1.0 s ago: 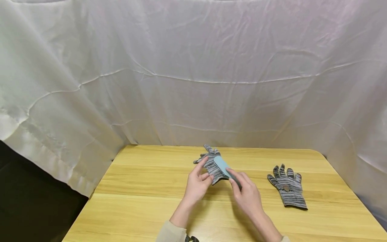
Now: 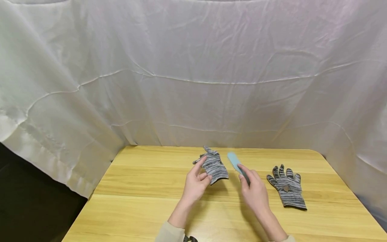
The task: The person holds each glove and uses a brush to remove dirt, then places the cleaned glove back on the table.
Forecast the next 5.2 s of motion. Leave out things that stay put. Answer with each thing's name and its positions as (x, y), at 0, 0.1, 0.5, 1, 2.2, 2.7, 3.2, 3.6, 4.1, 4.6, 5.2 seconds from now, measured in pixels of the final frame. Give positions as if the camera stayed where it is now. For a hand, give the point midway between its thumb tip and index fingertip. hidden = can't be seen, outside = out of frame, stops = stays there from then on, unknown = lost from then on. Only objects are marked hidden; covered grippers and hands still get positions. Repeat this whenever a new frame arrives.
light blue cleaning brush: (238, 167) (237, 167) (229, 169) (220, 173) (221, 173) (223, 172) (224, 172) (225, 171) (228, 171) (228, 171) (237, 167)
right hand: (240, 170) (240, 170) (231, 172) (223, 178) (225, 177) (226, 177) (227, 176) (229, 176) (231, 174) (231, 174) (240, 170)

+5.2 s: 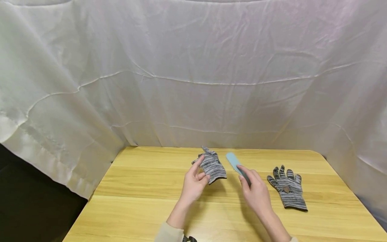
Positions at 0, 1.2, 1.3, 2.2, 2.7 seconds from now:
gray striped knit glove: (212, 165) (213, 167) (213, 167) (212, 166) (193, 160)
light blue cleaning brush: (238, 168) (227, 172) (227, 172) (241, 167) (259, 167)
left hand: (208, 167) (210, 168) (210, 168) (208, 166) (189, 159)
right hand: (240, 171) (230, 176) (230, 176) (243, 170) (262, 170)

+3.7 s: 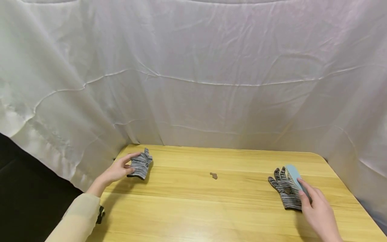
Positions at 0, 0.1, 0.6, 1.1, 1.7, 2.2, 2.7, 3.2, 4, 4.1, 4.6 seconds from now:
gray striped knit glove: (141, 165) (137, 166) (129, 173) stops
light blue cleaning brush: (298, 181) (299, 181) (300, 183) (299, 183) (300, 183) (301, 176) (315, 163) (316, 165) (319, 167) stops
left hand: (139, 162) (136, 164) (126, 173) (124, 176) (125, 175) (132, 164) (176, 161) (228, 161) (270, 172) (275, 176) (285, 189)
right hand: (302, 184) (303, 184) (304, 185) (304, 186) (304, 186) (303, 178) (315, 166) (318, 169) (322, 171) stops

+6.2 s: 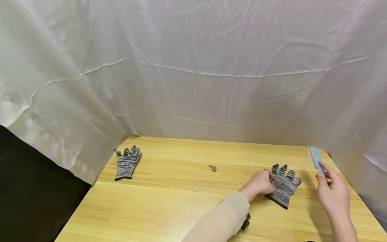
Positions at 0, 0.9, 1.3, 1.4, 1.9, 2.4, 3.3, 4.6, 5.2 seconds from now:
gray striped knit glove: (282, 186) (272, 183) (268, 180) (265, 178) (254, 169) (231, 160) (222, 163) stops
light blue cleaning brush: (319, 163) (318, 162) (318, 162) (316, 162) (307, 157) (277, 153) (235, 160) (224, 168) (228, 166)
left hand: (273, 185) (266, 181) (262, 177) (260, 175) (249, 165) (225, 157) (217, 159) stops
right hand: (322, 167) (321, 167) (320, 167) (320, 166) (309, 161) (279, 159) (237, 165) (227, 173) (231, 171)

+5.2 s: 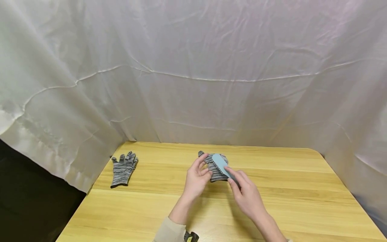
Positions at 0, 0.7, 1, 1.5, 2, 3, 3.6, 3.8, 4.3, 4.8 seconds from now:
light blue cleaning brush: (225, 169) (228, 167) (225, 169) (229, 169) (235, 168) (222, 171) (223, 171) (224, 171) (226, 170) (229, 169)
right hand: (228, 173) (230, 172) (228, 173) (232, 172) (238, 171) (225, 176) (226, 175) (227, 175) (229, 174) (231, 173)

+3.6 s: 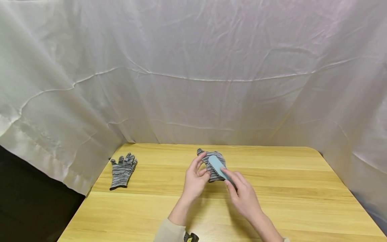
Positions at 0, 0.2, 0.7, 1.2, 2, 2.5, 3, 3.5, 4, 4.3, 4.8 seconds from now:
light blue cleaning brush: (222, 171) (223, 171) (224, 170) (227, 168) (235, 165) (226, 169) (220, 171) (222, 170) (224, 169) (225, 169) (228, 168)
right hand: (225, 175) (225, 175) (228, 173) (230, 173) (238, 169) (228, 173) (224, 176) (225, 175) (227, 174) stops

